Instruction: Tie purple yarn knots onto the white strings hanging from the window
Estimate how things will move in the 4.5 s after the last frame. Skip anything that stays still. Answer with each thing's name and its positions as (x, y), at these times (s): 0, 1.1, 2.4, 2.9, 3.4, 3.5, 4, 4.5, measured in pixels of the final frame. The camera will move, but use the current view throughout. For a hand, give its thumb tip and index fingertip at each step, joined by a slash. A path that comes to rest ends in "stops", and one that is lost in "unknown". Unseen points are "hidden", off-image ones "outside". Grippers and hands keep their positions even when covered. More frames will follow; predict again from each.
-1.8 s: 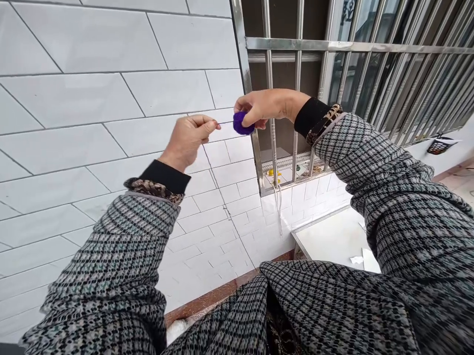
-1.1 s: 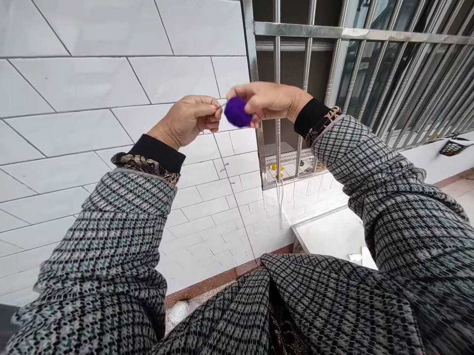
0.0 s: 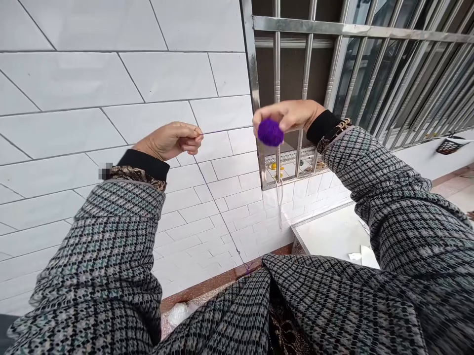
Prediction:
purple yarn ball: (270, 132) (235, 79) (236, 105) (247, 62) (270, 122) (271, 103) (266, 80) (220, 109)
left hand: (201, 139)/(192, 142) (243, 161)/(229, 166) (239, 143)/(227, 151) (239, 151)/(227, 155) (224, 160)/(228, 164) (222, 174)/(226, 177) (223, 216)/(227, 215) (225, 141)/(229, 141)
right hand: (269, 139)/(257, 127) (240, 90)/(241, 75) (237, 115)/(238, 102) (246, 62)/(249, 64) (254, 102)/(252, 114) (261, 94)/(255, 106) (273, 71)/(266, 80) (219, 105)/(225, 108)

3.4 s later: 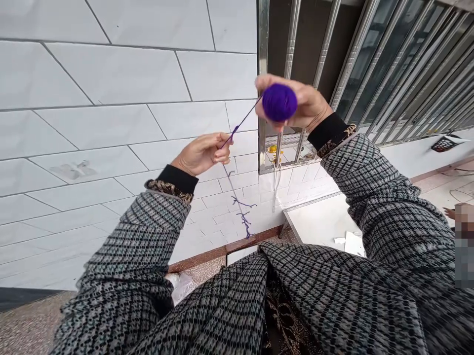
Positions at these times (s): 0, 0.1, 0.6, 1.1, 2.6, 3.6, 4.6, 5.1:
purple yarn ball: (279, 103) (284, 79) (281, 47) (223, 79) (252, 142) (253, 74) (249, 68) (270, 89)
left hand: (225, 142)/(228, 146) (222, 157)/(225, 160) (220, 199)/(222, 198) (227, 120)/(230, 120) (231, 135)/(222, 143) (232, 188)/(229, 186) (240, 138)/(229, 151) (228, 156)/(235, 168)
right hand: (265, 75)/(260, 89) (273, 65)/(263, 80) (290, 37)/(280, 48) (223, 74)/(230, 78) (249, 127)/(246, 121) (255, 73)/(256, 75) (246, 71)/(250, 74) unknown

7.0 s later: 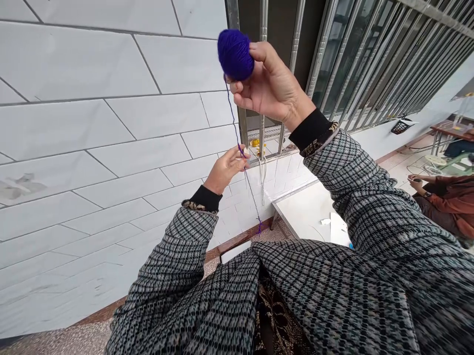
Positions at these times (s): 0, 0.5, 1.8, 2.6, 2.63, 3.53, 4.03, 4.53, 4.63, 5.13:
purple yarn ball: (236, 54) (279, 63) (271, 110) (250, 168) (250, 169) (249, 169) (254, 184) (281, 176) (276, 173) (260, 123)
left hand: (246, 160)/(247, 148) (228, 161)/(238, 155) (209, 115)/(206, 133) (230, 153)/(228, 158) (230, 154)/(228, 159) (217, 168)/(216, 172) (206, 160)/(202, 168) (177, 178)/(171, 187) (184, 182)/(179, 187) (208, 209)/(201, 214)
right hand: (238, 40)/(233, 62) (288, 49)/(273, 69) (273, 101)/(265, 105) (222, 159)/(228, 169) (222, 159)/(228, 169) (239, 159)/(240, 161) (235, 177)/(240, 183) (262, 165)/(274, 170) (258, 162)/(268, 169) (241, 91)/(243, 113)

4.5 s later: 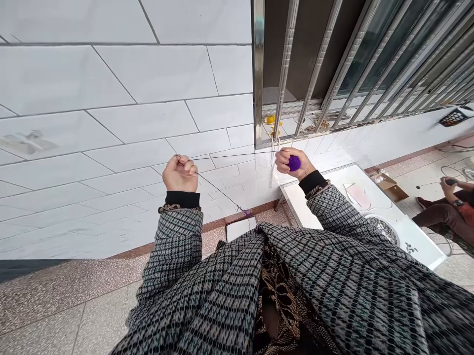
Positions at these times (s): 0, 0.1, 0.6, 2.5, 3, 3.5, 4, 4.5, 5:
purple yarn ball: (293, 163) (288, 158) (278, 95) hidden (213, 114) (238, 90) (235, 76) (258, 65) (251, 58)
left hand: (183, 150)/(177, 159) (190, 155)/(185, 160) (214, 185)/(207, 189) unknown
right hand: (274, 147)/(287, 155) (270, 143)/(280, 152) (259, 44)/(258, 78) (240, 191)/(244, 190) (213, 117)/(212, 100) (238, 106)/(233, 85) (234, 84)/(241, 67) (256, 80)/(259, 58) (243, 66)/(246, 66)

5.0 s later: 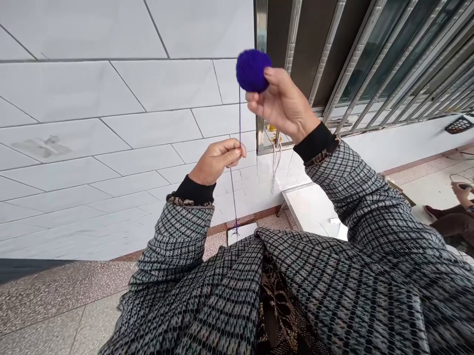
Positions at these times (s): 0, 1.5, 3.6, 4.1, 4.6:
purple yarn ball: (253, 71) (265, 137) outside outside outside
left hand: (245, 153)/(242, 158) (242, 163)/(239, 173) (252, 187)/(249, 198) unknown
right hand: (245, 78)/(249, 78) (271, 129)/(252, 134) outside outside outside

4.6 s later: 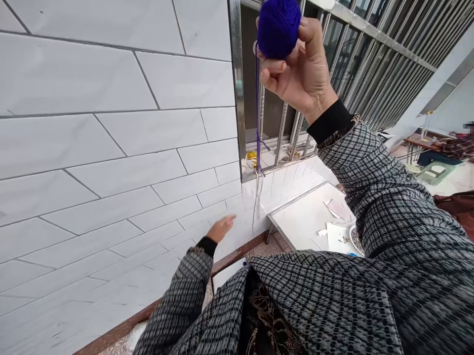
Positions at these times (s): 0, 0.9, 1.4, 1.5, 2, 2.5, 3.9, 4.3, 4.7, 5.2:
purple yarn ball: (278, 27) (289, 37) (283, 110) (287, 129) (260, 183) (280, 173) (271, 148) (238, 179) (163, 174) (131, 183)
left hand: (242, 213)/(241, 212) (271, 161)/(275, 152) (266, 156)/(265, 166) (263, 156)/(262, 166) (252, 165)/(250, 173) (236, 178)/(232, 179) (214, 196)/(212, 193) (245, 185)/(238, 170) (152, 169)/(173, 175) (111, 185)/(142, 183)
right hand: outside/(272, 31) (310, 7)/(276, 32) (292, 91)/(283, 101) (286, 108)/(281, 118) (243, 183)/(247, 186) (279, 165)/(279, 176) (264, 125)/(261, 138) (229, 155)/(231, 171) (237, 210)/(242, 212) (248, 233)/(252, 231)

